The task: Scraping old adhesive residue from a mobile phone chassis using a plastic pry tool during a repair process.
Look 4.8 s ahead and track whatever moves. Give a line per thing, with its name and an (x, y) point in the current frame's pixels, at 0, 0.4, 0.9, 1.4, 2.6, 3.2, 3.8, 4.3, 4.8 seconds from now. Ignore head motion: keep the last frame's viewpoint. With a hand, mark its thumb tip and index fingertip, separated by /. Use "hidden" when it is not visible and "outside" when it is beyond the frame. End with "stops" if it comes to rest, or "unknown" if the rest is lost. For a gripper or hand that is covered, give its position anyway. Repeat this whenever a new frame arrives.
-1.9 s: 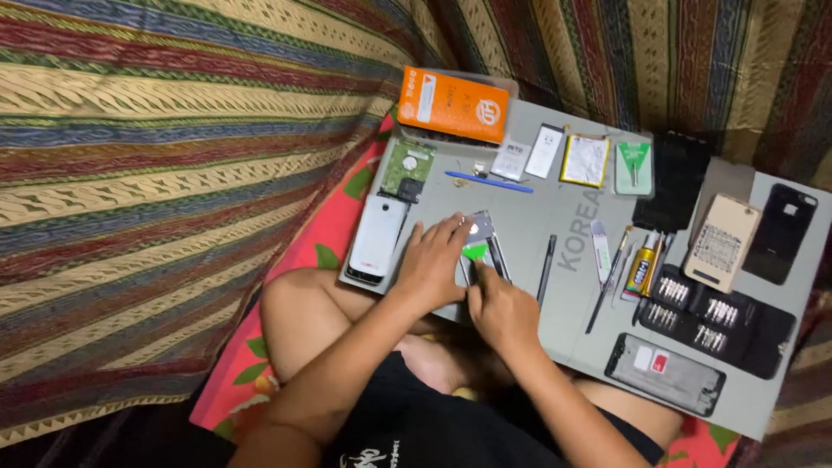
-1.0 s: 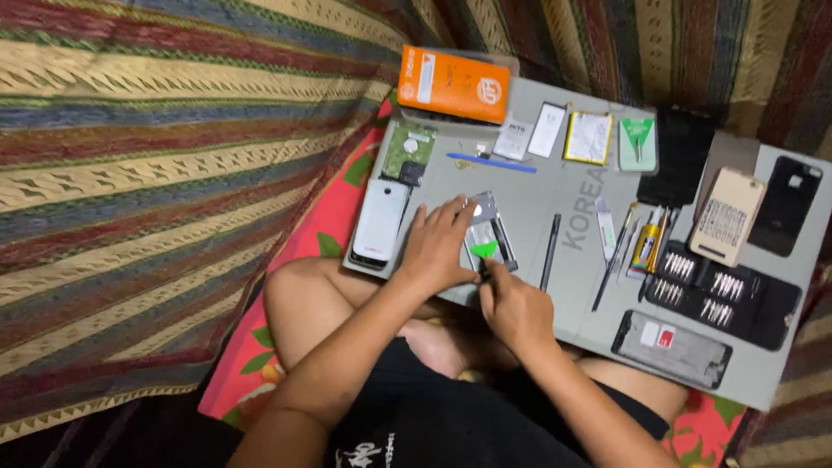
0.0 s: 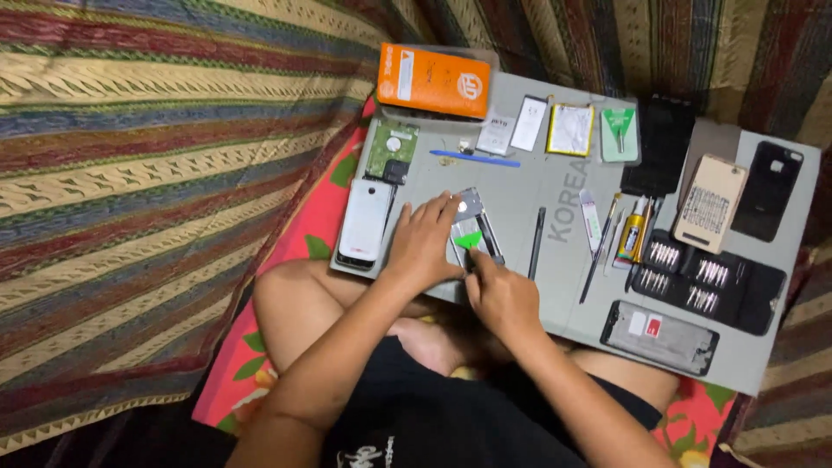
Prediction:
green plastic pry tool: (471, 244) (474, 249) (477, 258) (480, 267) (480, 261) (536, 278) (512, 225) (451, 266) (547, 264)
open phone chassis: (473, 227) (474, 228) (472, 230) (472, 232) (476, 233) (475, 240) (445, 226) (399, 223) (387, 225)
left hand: (458, 276)/(456, 197) (461, 278)/(457, 198) (464, 279)/(458, 199) (464, 279)/(458, 199) (467, 280)/(462, 202) (477, 288)/(470, 203) (467, 277)/(409, 191) (382, 223)/(383, 209) (368, 220)/(366, 202)
right hand: (475, 275)/(473, 253) (480, 280)/(478, 258) (485, 288)/(482, 268) (485, 293)/(487, 278) (488, 293)/(485, 272) (527, 295)/(529, 281) (475, 249)/(495, 256) (427, 275)/(435, 255) (544, 272)/(560, 258)

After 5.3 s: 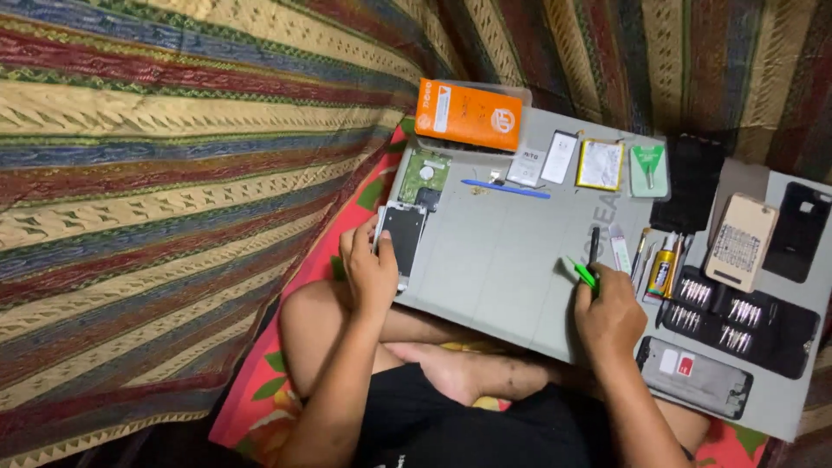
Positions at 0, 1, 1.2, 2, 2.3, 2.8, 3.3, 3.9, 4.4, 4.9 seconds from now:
green plastic pry tool: (585, 274) (529, 276) (493, 273) (478, 253) (549, 255) (618, 259) (551, 256) (469, 289) (465, 282) (464, 272)
open phone chassis: (402, 243) (418, 240) (438, 235) (371, 239) (380, 239) (382, 238) (382, 238) (442, 246) (452, 256) (460, 265)
black stylus pen: (593, 252) (593, 252) (593, 252) (470, 233) (539, 229) (618, 234) (602, 262) stops
left hand: (384, 234)/(378, 218) (403, 238)/(418, 219) (411, 228)/(446, 214) (395, 240)/(352, 213) (403, 246)/(357, 225) (404, 241)/(363, 217) (405, 241)/(371, 210) (400, 216)/(458, 202) (413, 229)/(464, 214) (422, 238)/(471, 226)
right hand: (589, 283)/(594, 268) (529, 293)/(524, 277) (506, 299)/(504, 265) (479, 270)/(495, 275) (548, 272)/(561, 275) (616, 274)/(632, 282) (557, 280)/(563, 268) (481, 310)/(475, 291) (474, 304)/(471, 289) (475, 295)/(470, 280)

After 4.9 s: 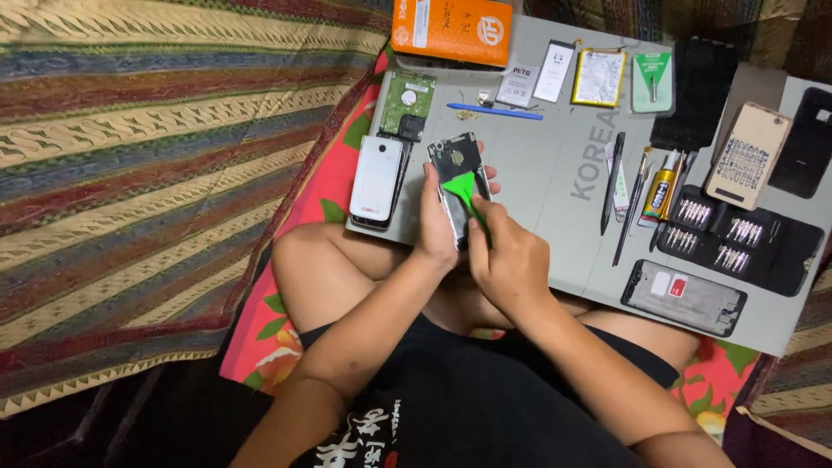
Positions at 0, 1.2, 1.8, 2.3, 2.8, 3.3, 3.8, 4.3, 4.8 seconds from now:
green plastic pry tool: (465, 196) (558, 197) (594, 185) (501, 130) (485, 143) (509, 141) (550, 186) (502, 243) (458, 158)
open phone chassis: (462, 189) (383, 172) (376, 175) (376, 175) (376, 175) (376, 175) (376, 175) (376, 175) (383, 177)
left hand: (421, 162)/(475, 149) (419, 179)/(349, 139) (500, 246)/(505, 215) (473, 249)/(473, 223) (474, 246)/(470, 228) (456, 212)/(393, 146) (485, 235)/(487, 193) (392, 209)/(383, 206) (405, 205)/(370, 150)
right hand: (477, 220)/(473, 205) (566, 215)/(569, 205) (596, 215)/(604, 193) (512, 154)/(509, 138) (504, 168)/(498, 151) (527, 159)/(519, 145) (565, 203)/(561, 189) (515, 273)/(512, 251) (458, 185)/(452, 178)

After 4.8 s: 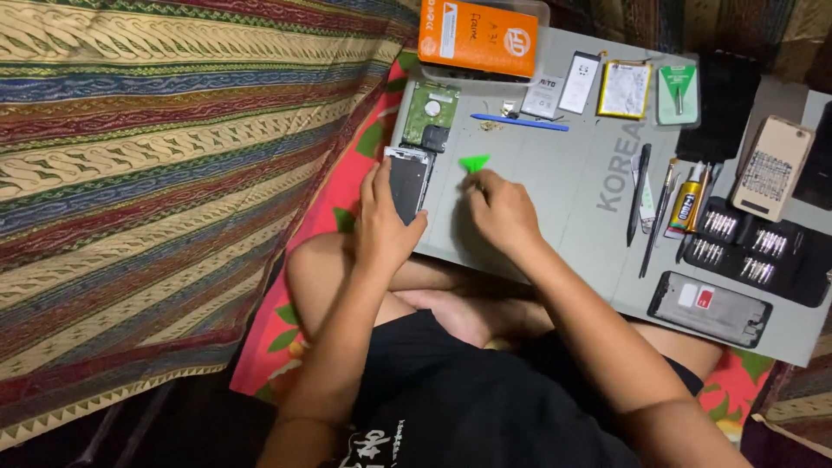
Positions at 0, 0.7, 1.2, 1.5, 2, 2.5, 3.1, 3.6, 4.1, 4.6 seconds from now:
green plastic pry tool: (474, 168) (454, 189) (471, 170) (463, 169) (475, 137) (473, 140) (494, 139) (499, 153) (514, 150) (577, 159)
left hand: (422, 214)/(388, 158) (422, 215)/(388, 156) (457, 124)/(410, 72) (445, 126)/(409, 75) (433, 111)/(408, 75) (436, 118)/(412, 78) (438, 123)/(411, 81) (435, 121)/(412, 84) stops
right hand: (475, 195)/(468, 187) (449, 214)/(445, 213) (465, 192)/(463, 195) (457, 190)/(455, 194) (466, 162)/(461, 163) (466, 164)/(462, 164) (483, 162)/(482, 165) (494, 176)/(493, 178) (517, 174)/(517, 163) (604, 174)/(600, 162)

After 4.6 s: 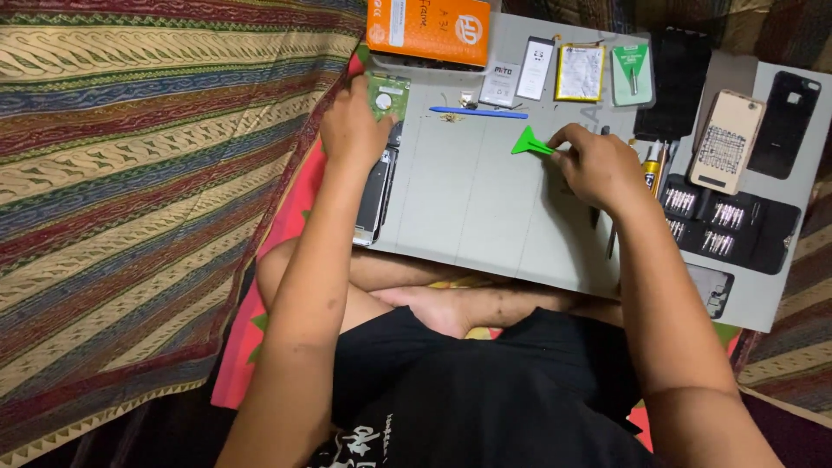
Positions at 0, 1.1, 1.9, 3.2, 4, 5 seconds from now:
green plastic pry tool: (536, 146) (467, 128) (474, 135) (522, 189) (528, 189) (468, 203)
open phone chassis: (372, 196) (372, 196) (372, 196) (372, 196) (398, 190) (463, 175)
left hand: (388, 118)/(361, 79) (385, 118)/(360, 80) (385, 116)/(360, 80) (428, 209)/(402, 167) (364, 193)/(397, 162) (426, 160)/(465, 152)
right hand: (563, 159)/(558, 147) (492, 131)/(486, 124) (504, 142)/(495, 135) (531, 207)/(527, 200) (531, 209)/(533, 198) (476, 224)/(473, 204)

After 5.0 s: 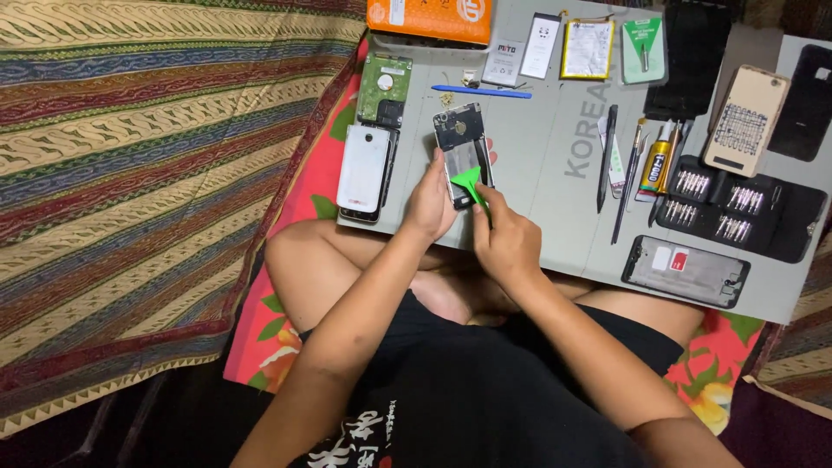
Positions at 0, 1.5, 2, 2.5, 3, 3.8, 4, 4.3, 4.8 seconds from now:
green plastic pry tool: (472, 187) (466, 175) (471, 196) (465, 179) (457, 154) (465, 188) (469, 195) (529, 171) (562, 175)
open phone chassis: (464, 156) (463, 154) (463, 153) (459, 149) (457, 148) (457, 150) (459, 150) (468, 160) (498, 163)
left hand: (431, 143)/(472, 136) (430, 144)/(471, 133) (430, 145)/(469, 132) (427, 145)/(465, 129) (429, 144)/(466, 133) (424, 142)/(459, 128) (426, 142)/(464, 129) (440, 135)/(474, 136) (494, 204)/(496, 125)
right hand: (480, 208)/(477, 189) (473, 198)/(473, 186) (479, 220)/(479, 206) (473, 202)/(472, 189) (463, 180)/(464, 167) (472, 212)/(473, 198) (478, 217)/(476, 205) (535, 193)/(524, 184) (562, 198)/(558, 186)

